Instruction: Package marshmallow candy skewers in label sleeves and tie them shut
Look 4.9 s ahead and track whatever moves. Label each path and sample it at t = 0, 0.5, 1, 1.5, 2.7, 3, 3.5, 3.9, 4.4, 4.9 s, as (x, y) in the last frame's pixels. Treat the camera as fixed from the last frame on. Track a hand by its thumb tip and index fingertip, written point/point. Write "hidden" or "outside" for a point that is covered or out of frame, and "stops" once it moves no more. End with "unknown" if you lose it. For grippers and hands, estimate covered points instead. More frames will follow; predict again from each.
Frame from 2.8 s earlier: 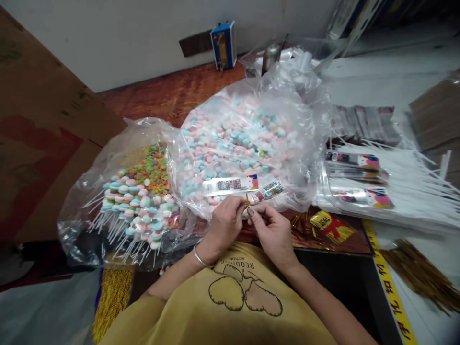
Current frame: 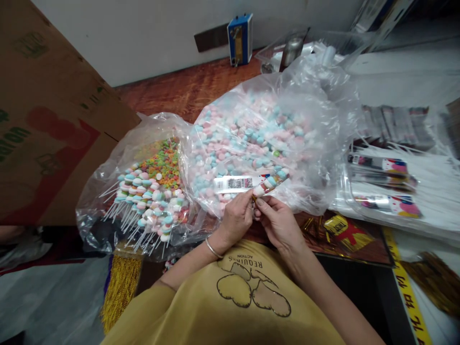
sleeved marshmallow skewer with gold tie: (270, 183) (275, 189) (260, 209) (228, 232) hidden hidden hidden hidden hidden hidden
clear printed label sleeve: (241, 183) (241, 183) (241, 183) (241, 183) (241, 183) (246, 182) (237, 182) (229, 181) (227, 184) (224, 192)
left hand: (251, 201)/(259, 190) (252, 199)/(261, 196) (259, 238)/(269, 246) unknown
right hand: (255, 199)/(256, 201) (255, 203)/(257, 203) (272, 204)/(267, 203) (253, 216)/(252, 221) (229, 194)/(228, 192) (245, 181)/(246, 174) (248, 169)/(246, 172) (238, 180)/(241, 168) (238, 188)/(242, 194) (237, 192)/(243, 207)

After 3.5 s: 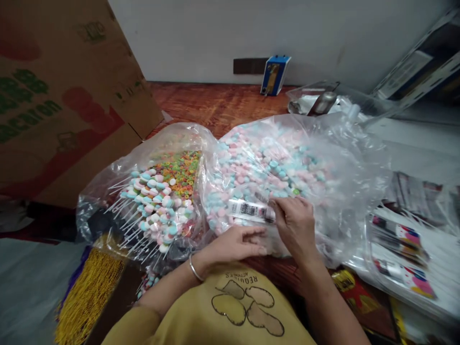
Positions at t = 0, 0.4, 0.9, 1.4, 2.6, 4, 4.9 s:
clear printed label sleeve: (255, 211) (251, 210) (247, 212) (243, 220) (240, 219) (235, 227) (228, 225)
left hand: (268, 253)/(273, 234) (246, 202)/(242, 203) (247, 212)/(241, 214) (242, 215)/(235, 220) (228, 207)/(229, 212) unknown
right hand: (271, 203)/(266, 204) (262, 214)/(265, 200) (259, 221)/(260, 227) (259, 226)/(259, 241) (261, 241)/(258, 225) (249, 252)/(248, 241) (245, 239)/(242, 236)

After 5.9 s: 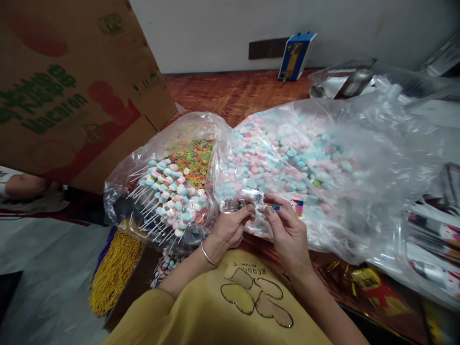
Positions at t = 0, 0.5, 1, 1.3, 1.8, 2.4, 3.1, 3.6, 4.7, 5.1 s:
clear printed label sleeve: (247, 206) (252, 200) (252, 200) (251, 200) (240, 201) (115, 237) (141, 223) (171, 201) (199, 199) (212, 189)
pastel marshmallow skewer: hidden hidden hidden hidden hidden (177, 206) (202, 192) (201, 199) (233, 215) (237, 211)
left hand: (254, 205)/(249, 201) (254, 196)/(247, 201) (255, 196)/(250, 197) (251, 194)/(244, 197) (238, 194)/(232, 197) (110, 237)/(107, 241) (136, 217)/(131, 224) (167, 196)/(161, 203) (201, 191)/(199, 192) (215, 181)/(213, 180)
right hand: (266, 210)/(259, 211) (262, 216)/(261, 202) (256, 212)/(257, 206) (257, 213)/(259, 201) (264, 216)/(262, 204) (172, 198)/(172, 199) (220, 189)/(224, 195) (232, 219)/(228, 220) (266, 235)/(262, 235) (258, 233)/(255, 239)

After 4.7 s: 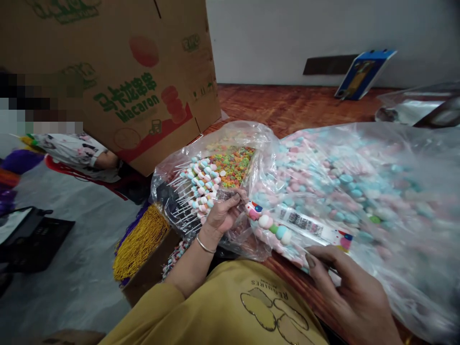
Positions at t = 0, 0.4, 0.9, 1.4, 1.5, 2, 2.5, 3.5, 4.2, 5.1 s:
clear printed label sleeve: (239, 201) (253, 195) (266, 199) (274, 195) (274, 195) (286, 199) (292, 202) (289, 201) (296, 206) (294, 205)
pastel marshmallow skewer: (272, 226) (274, 224) (278, 223) (286, 220) (285, 220) (291, 214) (294, 215) (290, 211) (296, 212) (297, 210)
left hand: (243, 195)/(239, 195) (258, 188)/(256, 187) (280, 188)/(272, 192) (281, 187)/(281, 194) (281, 186)/(281, 194) (296, 196)/(297, 199) (308, 196)/(302, 201) (299, 192)/(295, 193) (309, 200)/(303, 204) (309, 197)/(301, 207)
right hand: (309, 259)/(304, 257) (297, 254)/(290, 259) (293, 253)/(287, 241) (301, 242)/(288, 248) (296, 244)/(287, 247) (303, 233)/(293, 241) (302, 235)/(295, 240) (308, 244)/(294, 250) (310, 237)/(298, 247) (311, 230)/(299, 242)

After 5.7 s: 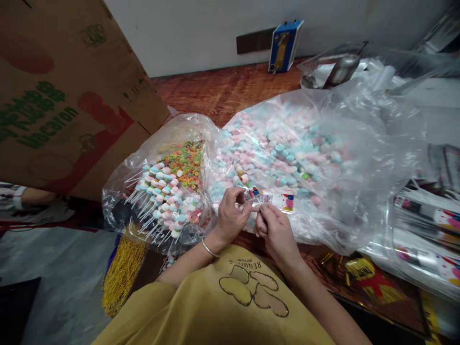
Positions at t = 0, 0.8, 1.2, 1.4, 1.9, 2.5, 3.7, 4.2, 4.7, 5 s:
clear printed label sleeve: (247, 184) (245, 176) (246, 177) (245, 180) (245, 182) (240, 181) (241, 184) (252, 208) (277, 206) (274, 206)
pastel marshmallow skewer: (247, 184) (245, 180) (246, 179) (245, 180) (245, 181) (240, 181) (241, 184) (252, 208) (277, 206) (274, 206)
left hand: (252, 202)/(244, 191) (242, 201)/(238, 194) (243, 202)/(246, 200) (251, 210)/(256, 208) (251, 202)/(253, 203) (251, 202)/(248, 210) (258, 209)/(254, 208) (266, 237)/(262, 236) (281, 229)/(273, 231) (273, 225)/(268, 228)
right hand: (259, 204)/(254, 212) (252, 219)/(242, 214) (253, 220)/(243, 216) (256, 217)/(249, 219) (262, 215)/(256, 217) (261, 220)/(254, 224) (259, 210)/(258, 220) (259, 232)/(258, 245) (311, 268)/(306, 269) (309, 262)/(305, 267)

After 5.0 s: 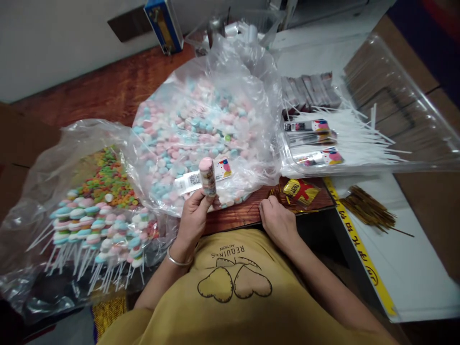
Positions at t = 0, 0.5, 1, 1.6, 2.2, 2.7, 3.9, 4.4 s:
clear printed label sleeve: (208, 178) (223, 187) (223, 198) (231, 186) (230, 195) (232, 179) (215, 166) (218, 168)
pastel marshmallow skewer: (208, 178) (223, 187) (223, 198) (231, 186) (230, 195) (232, 179) (215, 166) (218, 168)
gold twist tie: (270, 195) (243, 196) (223, 186) (217, 194) (223, 194) (221, 191) (212, 188) (213, 189)
left hand: (213, 194)/(214, 200) (204, 199)/(211, 202) (216, 208)/(223, 209) (215, 200)/(217, 193) (218, 202)/(221, 203) (215, 196)/(218, 192) (212, 186)/(212, 190) (214, 188)/(214, 189)
right hand: (262, 206)/(263, 212) (243, 200)/(240, 200) (230, 194)/(225, 191) (226, 207)/(217, 205) (224, 191)/(227, 196) (224, 192)/(227, 198) (217, 193)/(215, 196) (212, 194)/(215, 196)

